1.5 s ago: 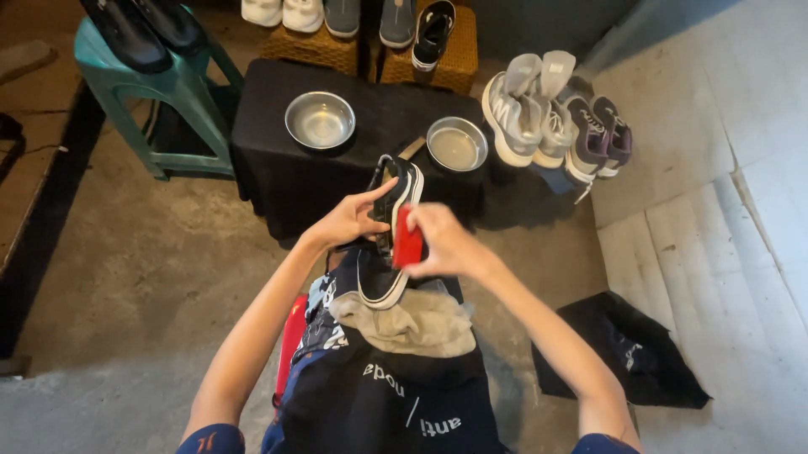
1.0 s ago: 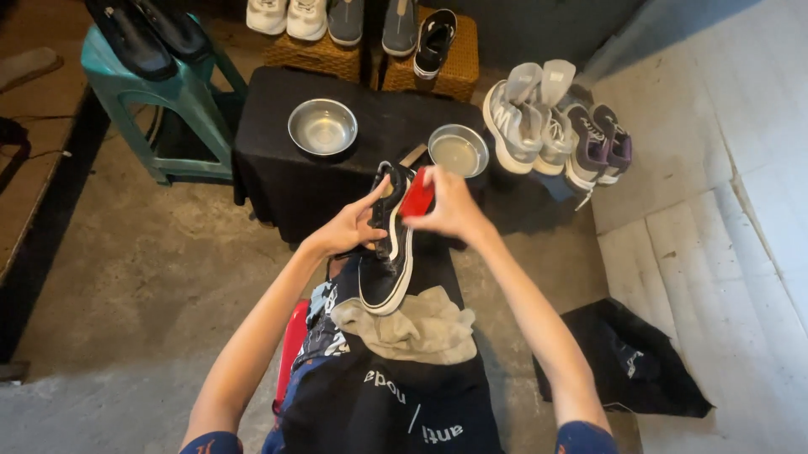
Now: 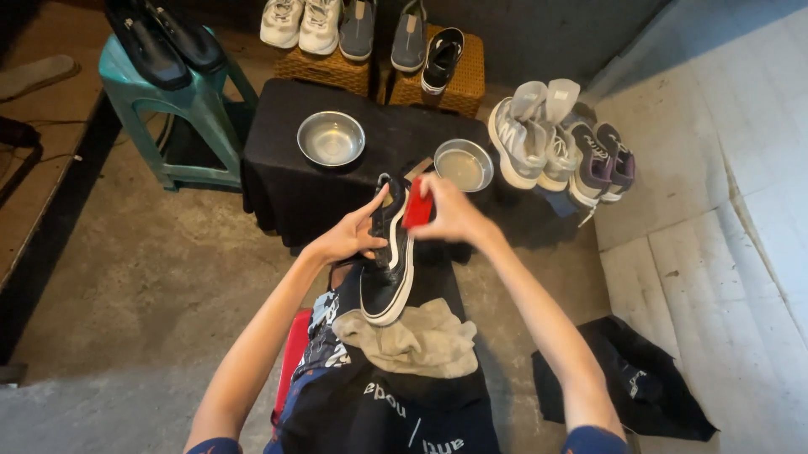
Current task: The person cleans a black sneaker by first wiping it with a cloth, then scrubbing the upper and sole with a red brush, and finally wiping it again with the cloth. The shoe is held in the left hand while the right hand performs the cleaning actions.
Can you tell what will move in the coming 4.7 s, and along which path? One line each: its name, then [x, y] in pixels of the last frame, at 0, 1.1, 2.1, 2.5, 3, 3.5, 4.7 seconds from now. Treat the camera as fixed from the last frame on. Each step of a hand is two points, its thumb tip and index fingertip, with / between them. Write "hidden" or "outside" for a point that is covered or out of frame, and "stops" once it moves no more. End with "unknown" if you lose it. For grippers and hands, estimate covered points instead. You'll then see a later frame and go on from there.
red brush: [418, 203] [410, 258] [405, 272] [413, 238] [400, 259] [409, 212] [416, 198]
left hand: [387, 246]/[387, 186] [393, 246]/[393, 187] [395, 245]/[398, 188] [398, 239]/[402, 190] [392, 222]/[394, 191] [388, 219]/[392, 191] [396, 260]/[396, 192]
right hand: [415, 235]/[429, 191] [411, 293]/[420, 246] [405, 306]/[414, 267] [401, 279]/[418, 244] [400, 285]/[407, 250] [407, 253]/[412, 221] [396, 234]/[426, 199]

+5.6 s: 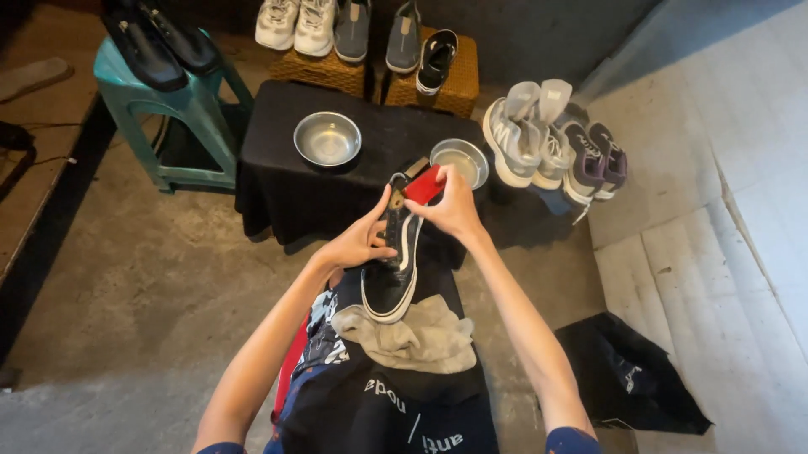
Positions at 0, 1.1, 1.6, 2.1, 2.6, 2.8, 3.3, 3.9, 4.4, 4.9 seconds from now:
red brush: [424, 185] [422, 170] [418, 184] [424, 185] [425, 178] [432, 183] [429, 198] [410, 209] [410, 208] [393, 255]
left hand: [395, 255]/[385, 185] [392, 255]/[388, 188] [389, 253]/[386, 188] [390, 255]/[391, 188] [391, 254]/[394, 192] [392, 256]/[397, 193] [391, 254]/[391, 191] [391, 254]/[393, 194] [384, 253]/[394, 198] [389, 227]/[398, 209]
right hand: [400, 214]/[434, 184] [405, 191]/[433, 166] [399, 201]/[423, 170] [401, 191]/[415, 168] [405, 183]/[421, 165] [412, 195]/[429, 171] [402, 217]/[424, 182] [392, 230]/[417, 188] [392, 243]/[411, 187] [385, 288]/[394, 233]

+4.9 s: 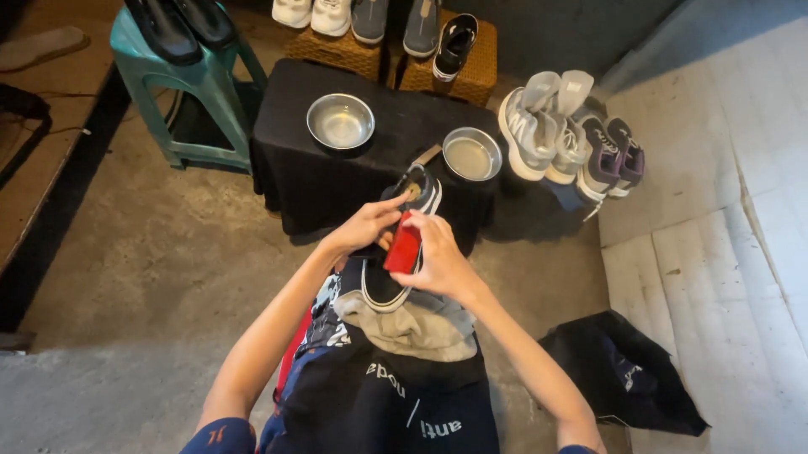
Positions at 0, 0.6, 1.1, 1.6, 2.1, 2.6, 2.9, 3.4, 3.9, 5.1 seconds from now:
black sneaker with white stripe and sole: [395, 243] [399, 240] [399, 239] [410, 229] [405, 232] [404, 238] [404, 240] [400, 239] [406, 240] [407, 237]
red brush: [404, 245] [404, 260] [403, 264] [445, 204] [415, 229] [411, 233] [417, 203] [408, 230] [421, 186] [424, 165]
left hand: [401, 217]/[410, 199] [407, 205]/[416, 183] [404, 204]/[417, 181] [397, 189]/[411, 166] [401, 197]/[416, 175] [395, 201]/[409, 176] [396, 201]/[404, 173] [393, 203]/[399, 170] [399, 206]/[407, 175] [394, 206]/[394, 171]
right hand: [394, 277]/[406, 223] [396, 284]/[412, 239] [401, 289]/[414, 244] [426, 234]/[456, 195] [408, 268]/[421, 220] [408, 260]/[423, 218] [414, 241]/[424, 199] [407, 262]/[417, 217] [416, 228]/[428, 185] [408, 195]/[434, 160]

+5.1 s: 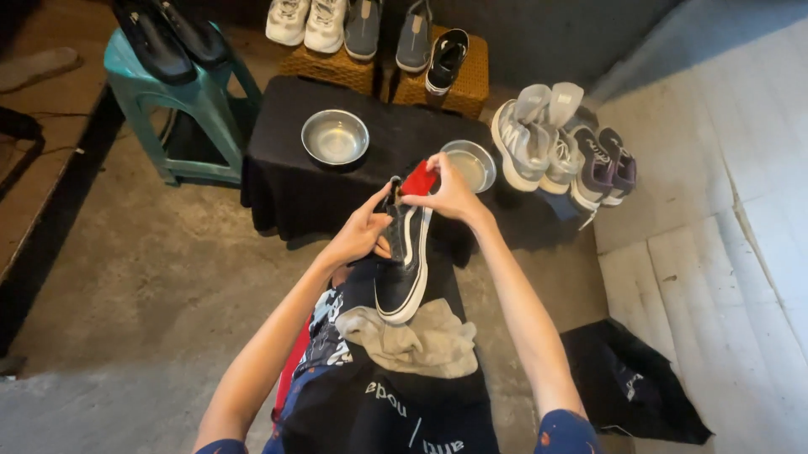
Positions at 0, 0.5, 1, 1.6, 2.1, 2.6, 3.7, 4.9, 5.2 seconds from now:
red brush: [419, 180] [418, 201] [419, 201] [414, 232] [417, 243] [410, 264] [416, 231] [422, 239] [426, 214]
left hand: [390, 221]/[390, 186] [396, 233]/[390, 182] [402, 240]/[388, 181] [390, 230]/[391, 186] [404, 221]/[404, 188] [398, 215]/[413, 201] [399, 235]/[402, 193] [398, 228]/[411, 207] [398, 230]/[408, 197]
right hand: [404, 210]/[429, 175] [394, 229]/[427, 193] [390, 220]/[433, 195] [405, 265]/[420, 217] [411, 282]/[426, 238] [408, 294]/[422, 250] [409, 264]/[429, 213] [413, 281]/[428, 232] [418, 254]/[432, 208]

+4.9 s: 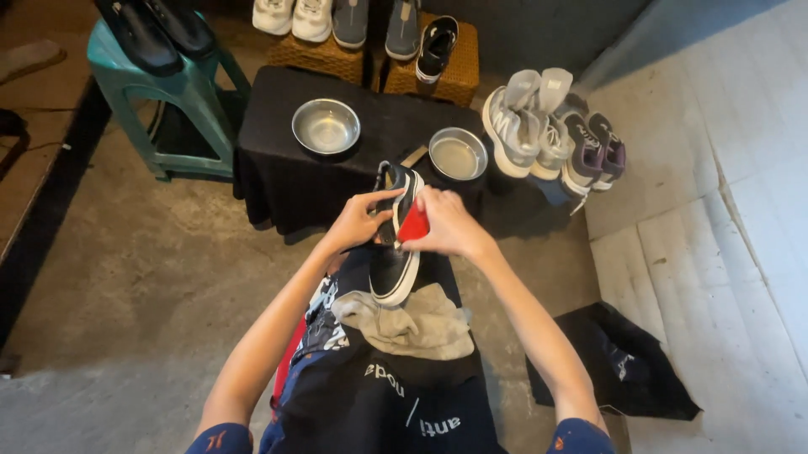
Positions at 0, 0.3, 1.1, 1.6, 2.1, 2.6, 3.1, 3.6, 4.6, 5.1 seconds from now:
black sneaker with white stripe and sole: [396, 237] [395, 241] [398, 238] [395, 236] [398, 238] [389, 232] [396, 222] [403, 215] [400, 237] [401, 244]
red brush: [413, 222] [417, 198] [428, 155] [416, 179] [412, 150] [457, 136] [416, 114] [414, 118] [420, 129] [420, 129]
light grey cloth: [408, 324] [408, 324] [408, 324] [408, 324] [408, 324] [408, 324] [408, 324] [408, 324] [443, 297] [396, 181]
left hand: [390, 213]/[401, 191] [389, 214]/[398, 182] [389, 220]/[392, 172] [389, 219]/[387, 169] [391, 224]/[384, 170] [380, 214]/[363, 160] [391, 211]/[380, 164] [399, 205]/[392, 161] [393, 223]/[388, 168] [393, 227]/[383, 172]
right hand: [405, 264]/[419, 215] [410, 238]/[422, 192] [417, 189]/[434, 143] [414, 214]/[423, 164] [402, 191]/[423, 145] [434, 160]/[463, 125] [397, 132]/[426, 103] [393, 133]/[421, 109] [476, 282]/[475, 270] [393, 172]/[396, 170]

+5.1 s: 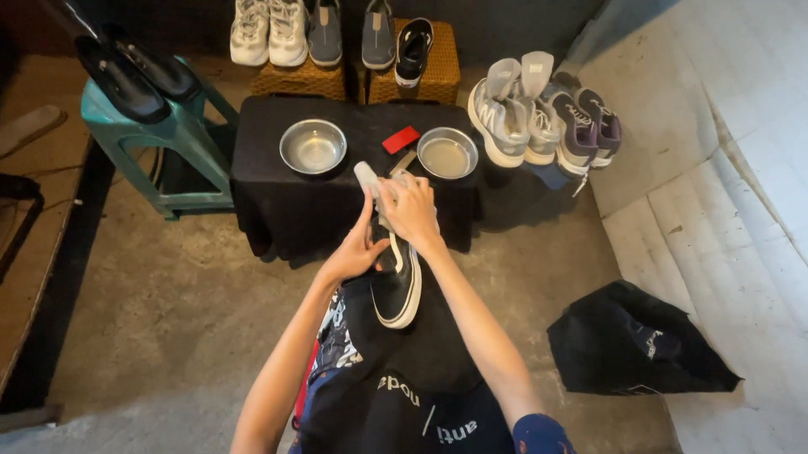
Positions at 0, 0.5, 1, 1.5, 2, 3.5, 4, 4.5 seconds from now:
light grey cloth: [385, 195] [425, 237] [405, 229] [409, 199] [432, 282] [439, 246] [406, 264] [417, 234]
right hand: [378, 188]/[382, 185] [441, 209]/[438, 218] [387, 232]/[393, 229] [407, 191]/[406, 181] [405, 243]/[410, 241] [426, 208]/[421, 194] [382, 283]/[377, 262] [405, 225]/[409, 206]

